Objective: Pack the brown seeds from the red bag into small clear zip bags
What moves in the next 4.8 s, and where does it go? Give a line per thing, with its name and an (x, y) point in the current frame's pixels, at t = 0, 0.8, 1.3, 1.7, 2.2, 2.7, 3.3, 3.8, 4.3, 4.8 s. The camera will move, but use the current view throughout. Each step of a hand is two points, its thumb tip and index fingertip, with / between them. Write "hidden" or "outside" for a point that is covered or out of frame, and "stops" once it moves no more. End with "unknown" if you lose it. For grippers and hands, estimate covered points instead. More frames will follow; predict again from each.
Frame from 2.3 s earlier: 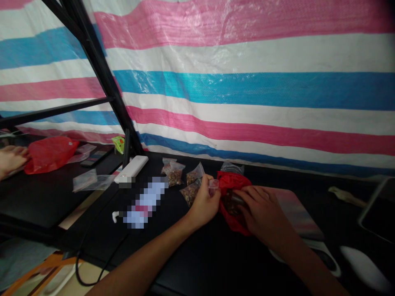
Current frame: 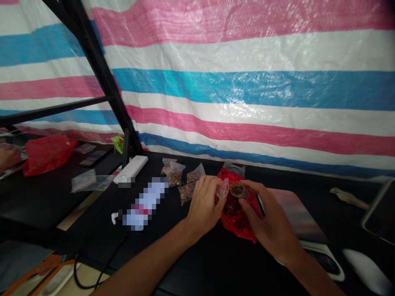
small clear zip bag: (222, 191) (223, 199) (223, 203) (224, 205) (212, 186) (214, 192) (209, 189) (213, 190) (215, 190) (222, 200)
small clear scoop cup: (238, 192) (232, 199) (232, 200) (232, 203) (243, 192) (234, 206) (234, 201) (234, 199) (238, 186) (234, 194)
left hand: (225, 192)/(224, 188) (232, 206)/(232, 187) (235, 208)/(232, 195) (235, 209)/(235, 197) (221, 185)/(215, 182) (222, 204)/(214, 190) (218, 197)/(213, 189) (224, 192)/(217, 186) (221, 189)/(221, 185) (235, 201)/(232, 193)
right hand: (241, 199)/(239, 185) (236, 204)/(229, 190) (235, 205)/(231, 191) (233, 210)/(230, 194) (248, 197)/(238, 186) (238, 213)/(228, 199) (237, 206)/(231, 198) (237, 204)/(230, 190) (243, 193)/(240, 180) (243, 203)/(235, 189)

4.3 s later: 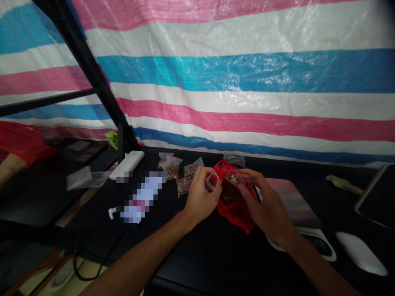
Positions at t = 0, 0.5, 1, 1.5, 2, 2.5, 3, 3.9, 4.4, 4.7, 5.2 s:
red plastic bag: (234, 198) (234, 198) (234, 198) (230, 191) (231, 192) (229, 198) (241, 187) (232, 182) (239, 187) (241, 188) (240, 184)
small clear zip bag: (212, 182) (219, 190) (212, 185) (208, 182) (210, 187) (207, 181) (216, 193) (198, 173) (211, 185) (212, 186) (210, 182)
small clear scoop cup: (235, 177) (230, 185) (242, 177) (241, 183) (247, 182) (246, 182) (263, 180) (240, 191) (236, 190) (234, 192) (238, 192)
left hand: (218, 180)/(218, 177) (232, 191)/(229, 184) (219, 180)/(216, 177) (211, 184)/(212, 179) (210, 189)/(213, 187) (213, 185)/(211, 179) (231, 201)/(219, 186) (207, 178)/(205, 165) (217, 193)/(221, 180) (217, 195)/(224, 189) (218, 184)/(221, 179)
right hand: (240, 183)/(237, 170) (240, 193)/(232, 179) (244, 183)/(240, 174) (244, 184)/(235, 176) (244, 184)/(237, 178) (242, 184)/(241, 176) (257, 180)/(257, 171) (241, 194)/(234, 188) (238, 194)/(234, 185) (237, 194)/(231, 186) (242, 196)/(231, 187)

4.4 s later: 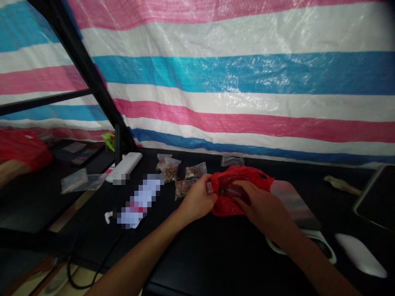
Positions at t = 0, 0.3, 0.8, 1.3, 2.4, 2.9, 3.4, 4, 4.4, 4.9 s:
red plastic bag: (238, 188) (240, 190) (239, 186) (240, 187) (242, 182) (242, 182) (242, 182) (246, 184) stops
small clear zip bag: (210, 187) (211, 188) (208, 184) (211, 186) (219, 197) (218, 194) (215, 190) (209, 188) (209, 188) (218, 188)
small clear scoop cup: (235, 192) (233, 194) (237, 193) (235, 194) (227, 195) (230, 190) (232, 192) (231, 192) (231, 191) (230, 184)
left hand: (216, 195)/(220, 182) (216, 197)/(223, 191) (217, 186)/(220, 181) (221, 188)/(221, 181) (230, 202)/(228, 176) (232, 199)/(226, 176) (226, 195)/(215, 175) (222, 195)/(214, 175) (215, 193)/(215, 177) (220, 195)/(224, 175)
right hand: (237, 196)/(233, 187) (236, 196)/(230, 188) (241, 198)/(230, 189) (236, 198)/(231, 189) (233, 199)/(221, 184) (234, 196)/(229, 182) (237, 195)/(230, 187) (234, 197)/(230, 186) (234, 197)/(231, 187) (234, 192)/(232, 178)

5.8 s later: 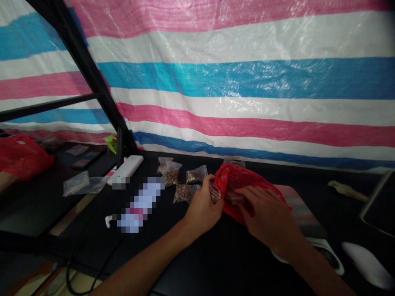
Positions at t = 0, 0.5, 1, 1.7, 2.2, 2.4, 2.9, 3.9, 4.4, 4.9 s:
red plastic bag: (248, 190) (248, 192) (247, 194) (247, 192) (250, 190) (250, 190) (250, 190) (250, 190) (243, 196) (242, 198)
small clear zip bag: (215, 193) (211, 193) (210, 193) (209, 196) (218, 193) (223, 198) (223, 198) (227, 211) (286, 172) (285, 195)
small clear scoop cup: (235, 198) (232, 199) (232, 197) (232, 196) (230, 191) (230, 193) (231, 192) hidden hidden hidden
left hand: (221, 196)/(218, 178) (218, 196)/(217, 181) (219, 195)/(219, 186) (217, 189)/(213, 178) (223, 195)/(223, 176) (231, 201)/(230, 180) (232, 203)/(228, 178) (252, 243)/(230, 187) (223, 194)/(227, 192) (241, 223)/(246, 193)
right hand: (242, 202)/(234, 193) (236, 205)/(232, 195) (237, 200)/(234, 192) (236, 202)/(235, 195) (235, 200)/(233, 185) (238, 202)/(230, 188) (240, 202)/(233, 188) (229, 221)/(228, 194) (282, 177)/(284, 161) (278, 199)/(268, 183)

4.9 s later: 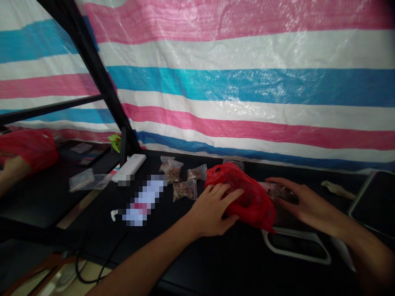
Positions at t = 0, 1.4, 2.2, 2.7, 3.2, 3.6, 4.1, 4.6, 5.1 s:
red plastic bag: (241, 194) (227, 185) stops
small clear zip bag: (281, 193) (279, 194) (250, 190) (250, 188) (267, 190) (278, 190) (281, 198) stops
left hand: (239, 217)/(244, 190) (224, 204)/(229, 211) (234, 223)/(235, 223) (234, 221)/(234, 222) (234, 219)/(234, 220) (232, 219)/(235, 220) (234, 224)/(237, 224) (233, 219)/(237, 221) (232, 220)/(238, 222)
right hand: (274, 197)/(265, 182) (278, 199)/(271, 179) (247, 189)/(238, 176) (247, 188)/(240, 176) unknown

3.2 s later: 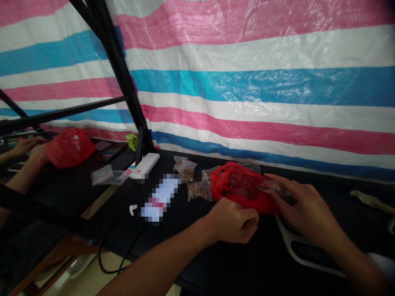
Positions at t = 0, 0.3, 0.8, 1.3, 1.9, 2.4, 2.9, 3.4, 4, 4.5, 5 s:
small clear zip bag: (288, 195) (300, 197) (304, 205) (304, 205) (303, 203) (273, 194) (270, 195) (307, 189) (300, 200) (300, 200) (305, 192)
left hand: (252, 224)/(252, 225) (250, 224)/(252, 225) (252, 229)/(255, 229) (251, 224)/(255, 226) (250, 225)/(256, 227) (253, 228)/(257, 230) (251, 228)/(256, 230) (250, 226)/(256, 229) (248, 223)/(256, 227) (246, 216)/(254, 222) (252, 213)/(260, 208)

